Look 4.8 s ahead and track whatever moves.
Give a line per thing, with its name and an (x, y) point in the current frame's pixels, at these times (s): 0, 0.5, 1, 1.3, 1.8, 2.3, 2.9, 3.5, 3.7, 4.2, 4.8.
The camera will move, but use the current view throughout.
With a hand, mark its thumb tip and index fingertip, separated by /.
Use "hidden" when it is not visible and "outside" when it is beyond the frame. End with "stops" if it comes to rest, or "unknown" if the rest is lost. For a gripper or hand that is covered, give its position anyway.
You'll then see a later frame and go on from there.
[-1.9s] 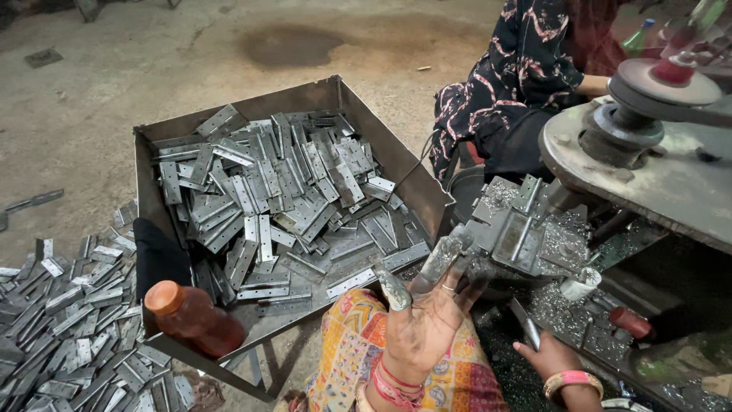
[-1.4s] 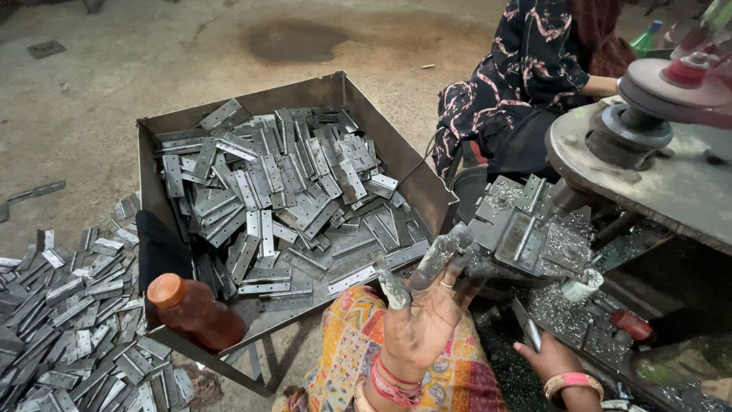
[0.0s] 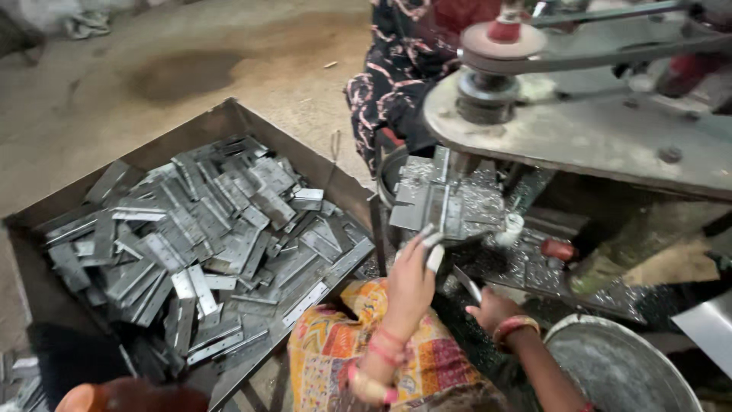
bent metal lever handle: (465, 282) (461, 286) (466, 290) (467, 291) (462, 301) (465, 301) (463, 303) (463, 305) (464, 291) (463, 300) (463, 287)
steel hinge: (441, 211) (442, 210) (444, 206) (445, 209) (442, 208) (443, 201) (443, 202) (444, 189) (444, 185) (442, 183) (448, 231)
left hand: (433, 254)/(432, 238) (435, 242)/(431, 237) (444, 241)/(438, 239) (447, 251)/(439, 248) (439, 249)/(432, 243) (439, 237)/(436, 234) (441, 233)/(434, 234) (445, 222)/(443, 223) (443, 216)/(440, 219) (441, 209)/(437, 212) (442, 250)/(442, 243)
right hand: (468, 307)/(485, 298) (467, 317)/(486, 307) (469, 321)/(487, 310) (469, 319)/(487, 308) (464, 328)/(481, 316) (468, 332)/(481, 324) (465, 328)/(480, 322) (465, 336)/(480, 329) (466, 322)/(483, 311) (463, 326)/(481, 320) (464, 301)/(479, 294)

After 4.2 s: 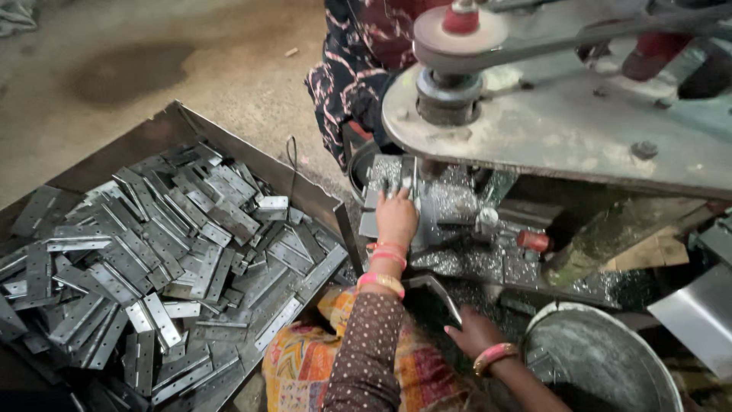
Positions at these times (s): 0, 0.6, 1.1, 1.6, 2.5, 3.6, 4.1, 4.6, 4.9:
bent metal lever handle: (444, 296) (442, 285) (440, 286) (441, 289) (443, 291) (444, 300) (444, 282) (444, 294) (442, 294)
steel hinge: (413, 181) (422, 235) (406, 212) (419, 217) (417, 214) (409, 208) (417, 204) (413, 198) (413, 199)
left hand: (414, 207)/(410, 210) (418, 252)/(417, 245) (418, 231)/(417, 213) (417, 250)/(404, 235) (419, 252)/(412, 247) (408, 243)/(402, 238) (418, 236)/(412, 235) stops
right hand: (445, 323)/(463, 314) (443, 300)/(458, 290) (441, 304)/(456, 290) (441, 306)/(457, 293) (442, 310)/(458, 296) (445, 327)/(461, 315) (447, 311)/(466, 295) (446, 320)/(461, 307) (445, 317)/(461, 306)

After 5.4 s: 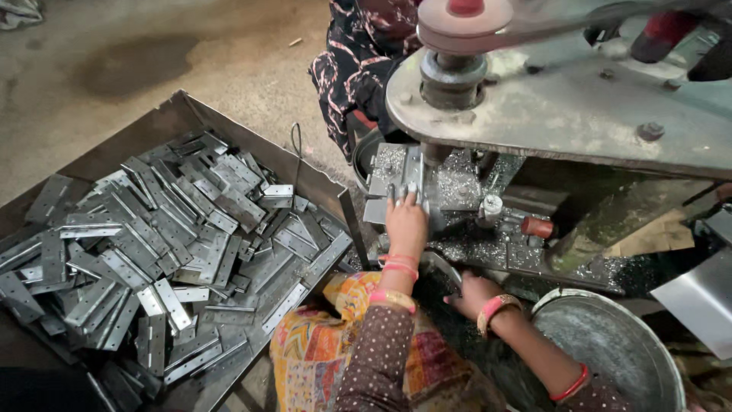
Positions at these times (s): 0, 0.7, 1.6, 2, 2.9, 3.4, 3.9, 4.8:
bent metal lever handle: (447, 272) (447, 282) (467, 252) (482, 256) (448, 271) (448, 272) (447, 269) (447, 285)
steel hinge: (420, 177) (419, 167) (419, 162) (419, 162) (419, 162) (419, 162) hidden hidden
steel hinge: hidden hidden hidden (216, 267) (416, 203) (421, 201) (421, 199) (421, 174)
left hand: (421, 213)/(419, 216) (417, 197)/(414, 201) (300, 280)/(285, 271) (250, 265)/(233, 261) (418, 236)/(414, 220) (426, 225)/(418, 220) (424, 229)/(420, 223) (425, 209)/(424, 206)
right hand: (448, 303)/(465, 289) (448, 309)/(466, 295) (478, 277)/(493, 257) (481, 277)/(493, 256) (455, 302)/(470, 282) (452, 299)/(467, 287) (451, 298)/(467, 283) (452, 308)/(466, 301)

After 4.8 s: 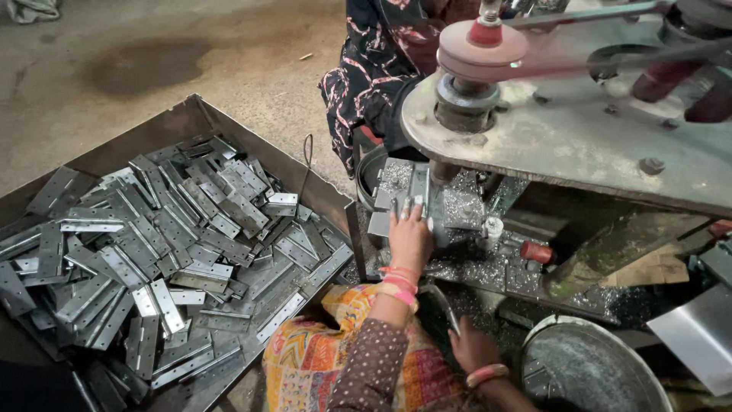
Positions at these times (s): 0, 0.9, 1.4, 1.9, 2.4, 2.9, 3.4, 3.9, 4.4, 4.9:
bent metal lever handle: (444, 304) (448, 294) (449, 293) (443, 290) (443, 307) (448, 292) (448, 297) (445, 306) (446, 307) (475, 289)
steel hinge: (426, 192) (425, 189) (436, 244) (409, 226) (425, 214) (424, 205) (425, 205) (426, 194) (425, 183) (424, 180)
left hand: (427, 227)/(426, 223) (422, 228)/(420, 228) (433, 258)/(433, 246) (414, 243)/(401, 226) (424, 242)/(414, 233) (420, 235)/(417, 231) (422, 242)/(419, 234) (427, 238)/(423, 234) (422, 217)/(419, 215) (384, 250)/(378, 239)
right hand: (448, 327)/(462, 321) (449, 311)/(465, 299) (460, 293)/(480, 274) (458, 299)/(476, 279) (447, 326)/(464, 310) (440, 322)/(460, 303) (443, 327)/(461, 312) (444, 332)/(459, 324) (446, 329)/(462, 317) (467, 308)/(489, 297)

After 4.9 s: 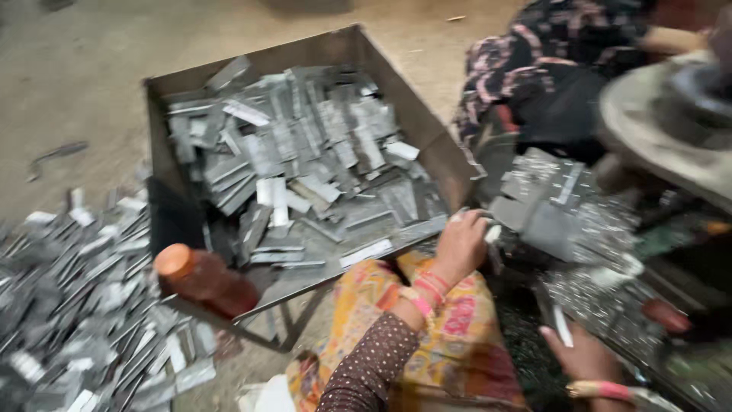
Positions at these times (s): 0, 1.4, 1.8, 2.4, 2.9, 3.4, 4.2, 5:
bent metal lever handle: (556, 315) (537, 313) (523, 303) (523, 306) (515, 315) (519, 315) (513, 315) (522, 305)
steel hinge: hidden (437, 226) (536, 232) (536, 222) (534, 210) (544, 207) (540, 208) (549, 197)
left hand: (483, 235)/(482, 223) (412, 242)/(412, 219) (500, 252)/(495, 227) (528, 258)/(520, 245) (509, 233)/(505, 224) (526, 236)/(521, 230) (520, 242)/(516, 235) (529, 232)/(526, 228)
right hand: (540, 329)/(567, 330) (528, 339)/(553, 342) (511, 326)/(536, 329) (511, 328)/(538, 329) (504, 340)/(524, 337) (508, 340)/(527, 336) (504, 342)/(527, 336) (508, 335)/(533, 329)

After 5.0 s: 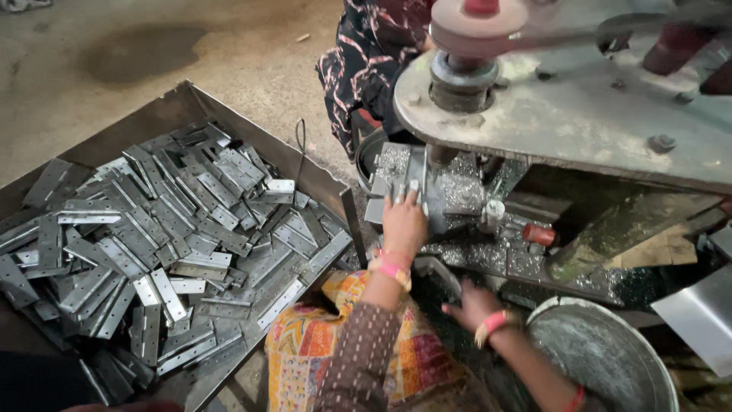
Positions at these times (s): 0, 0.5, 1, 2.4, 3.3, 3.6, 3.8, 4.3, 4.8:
bent metal lever handle: (447, 277) (445, 286) (448, 278) (444, 289) (446, 277) (443, 291) (445, 289) (446, 292) (471, 261)
steel hinge: (423, 177) (419, 169) (422, 225) (420, 200) (423, 190) (424, 180) (423, 176) (424, 169) (452, 155)
left hand: (421, 214)/(418, 211) (417, 202)/(415, 201) (427, 251)/(426, 238) (419, 231)/(411, 223) (423, 225)/(418, 221) (429, 217)/(424, 216) (425, 221)/(421, 219) (429, 216)/(427, 214) (280, 264)/(265, 251)
right hand: (446, 310)/(465, 294) (445, 312)/(463, 300) (461, 273)/(491, 254) (446, 317)/(461, 304) (445, 308)/(465, 294) (447, 319)/(462, 313) (444, 317)/(463, 304) (450, 319)/(464, 302) (481, 298)/(501, 280)

